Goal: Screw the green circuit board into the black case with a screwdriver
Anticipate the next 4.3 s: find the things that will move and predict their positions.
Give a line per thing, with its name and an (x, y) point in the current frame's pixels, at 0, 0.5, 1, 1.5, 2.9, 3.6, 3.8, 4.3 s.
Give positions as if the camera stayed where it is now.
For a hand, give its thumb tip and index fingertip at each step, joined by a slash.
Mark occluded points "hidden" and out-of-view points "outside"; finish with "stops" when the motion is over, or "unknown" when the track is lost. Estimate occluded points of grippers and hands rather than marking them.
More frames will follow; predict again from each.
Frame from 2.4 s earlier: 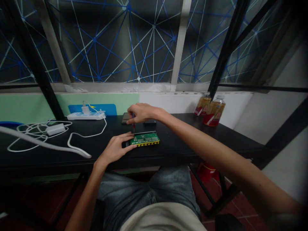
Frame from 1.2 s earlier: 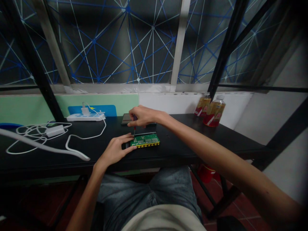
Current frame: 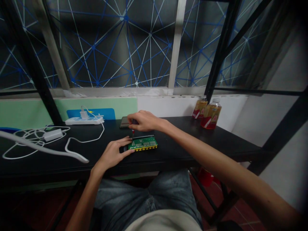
screwdriver with purple and red handle: (133, 129) (133, 128) (133, 129) (133, 130) (134, 128) (146, 135) (147, 134) (146, 136)
right hand: (131, 128)/(131, 125) (130, 128)/(129, 125) (130, 129)/(132, 126) (131, 129)/(131, 125) (133, 127)/(131, 123) (146, 135)/(147, 134) stops

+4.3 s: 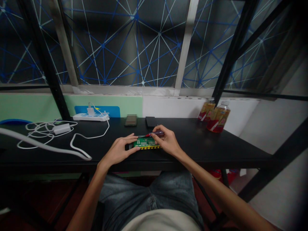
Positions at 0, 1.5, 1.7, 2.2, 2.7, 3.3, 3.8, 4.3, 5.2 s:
green circuit board with yellow ports: (146, 142) (147, 143) (147, 143) (149, 142) (149, 142) (149, 142) (149, 142) (149, 141) (149, 136)
screwdriver with purple and red handle: (151, 135) (152, 136) (152, 135) (152, 133) (177, 121) (189, 134) (186, 134) (206, 134) (206, 134)
left hand: (140, 149)/(141, 139) (140, 148)/(142, 139) (140, 147)/(141, 139) (138, 140)/(136, 136) (154, 128)/(154, 128) (174, 134)/(174, 135) (154, 133)/(153, 130) (142, 148)/(138, 134) (138, 143)/(137, 127)
right hand: (152, 135)/(154, 134) (153, 135)/(154, 135) (153, 135)/(154, 135) (154, 134)/(155, 132) (179, 122)/(179, 121) (188, 137)/(187, 134) (178, 134)/(179, 132) (157, 150)/(163, 142) (158, 144)/(162, 132)

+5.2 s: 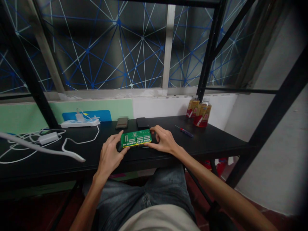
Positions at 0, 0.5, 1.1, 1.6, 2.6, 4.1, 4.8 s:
green circuit board with yellow ports: (136, 138) (136, 136) (142, 123) (144, 121) (140, 123) (138, 143) (137, 144)
left hand: (127, 146)/(125, 130) (126, 142)/(125, 126) (135, 115)/(127, 131) (135, 125)/(133, 122) (131, 129)/(127, 118) (129, 152)/(128, 142) (135, 152)/(136, 140)
right hand: (145, 145)/(149, 133) (145, 144)/(147, 128) (150, 117)/(157, 129) (148, 124)/(157, 122) (149, 132)/(152, 123) (146, 149)/(148, 139) (180, 129)/(186, 127)

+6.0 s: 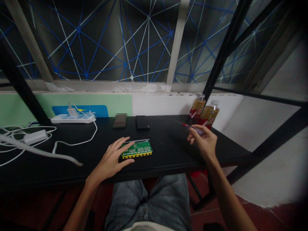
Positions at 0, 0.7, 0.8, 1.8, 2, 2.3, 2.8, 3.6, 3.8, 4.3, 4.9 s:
screwdriver with purple and red handle: (189, 127) (172, 133) (172, 132) (143, 142) (143, 142) (143, 143) (142, 143) (142, 144) (142, 143) (156, 126) (153, 130)
left hand: (132, 160)/(135, 143) (133, 160)/(133, 142) (133, 160)/(133, 142) (128, 152)/(129, 149) (128, 152)/(129, 150) (128, 152)/(129, 151) (127, 151)/(129, 150) (127, 152)/(129, 150) (128, 152)/(130, 148) (135, 164)/(138, 150) (132, 159)/(138, 151)
right hand: (191, 129)/(191, 127) (170, 130)/(173, 133) (170, 129)/(173, 133) (150, 135)/(149, 138) (149, 135)/(148, 138) (148, 136)/(148, 139) (148, 136)/(148, 139) (147, 137)/(147, 139) (146, 137)/(147, 138) (158, 117)/(158, 122) (152, 124)/(155, 129)

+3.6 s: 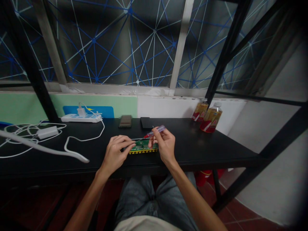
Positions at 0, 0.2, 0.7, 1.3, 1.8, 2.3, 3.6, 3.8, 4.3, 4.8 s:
screwdriver with purple and red handle: (151, 134) (150, 134) (163, 120) (160, 124) (159, 125) (157, 125) (150, 129) stops
left hand: (135, 145)/(136, 144) (135, 146)/(137, 143) (141, 158)/(144, 145) (138, 154)/(144, 147) (138, 154)/(144, 147) (138, 154)/(144, 147) (137, 147)/(137, 140) (136, 146)/(137, 143) (136, 145)/(136, 146) (135, 145)/(137, 146)
right hand: (154, 130)/(154, 133) (154, 129)/(153, 132) (164, 113)/(164, 119) (159, 120)/(161, 125) (157, 121)/(160, 126) (155, 122)/(159, 128) (154, 118)/(154, 119) (150, 120)/(150, 120) stops

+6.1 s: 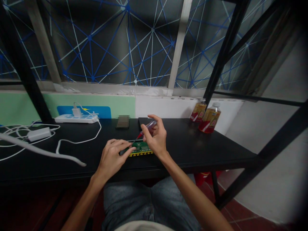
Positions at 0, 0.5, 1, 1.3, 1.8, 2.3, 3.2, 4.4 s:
screwdriver with purple and red handle: (144, 132) (154, 131) (153, 132) (151, 133) (151, 134) (152, 134) (145, 132) (146, 130)
left hand: (134, 149)/(134, 146) (137, 158)/(140, 147) (137, 156)/(140, 147) stops
right hand: (143, 127)/(148, 117) (153, 124)/(158, 115) (149, 128)/(152, 119) (148, 130)/(150, 120) (148, 132)/(149, 122) (149, 132)/(151, 123) (142, 133)/(140, 121) (142, 133)/(141, 119)

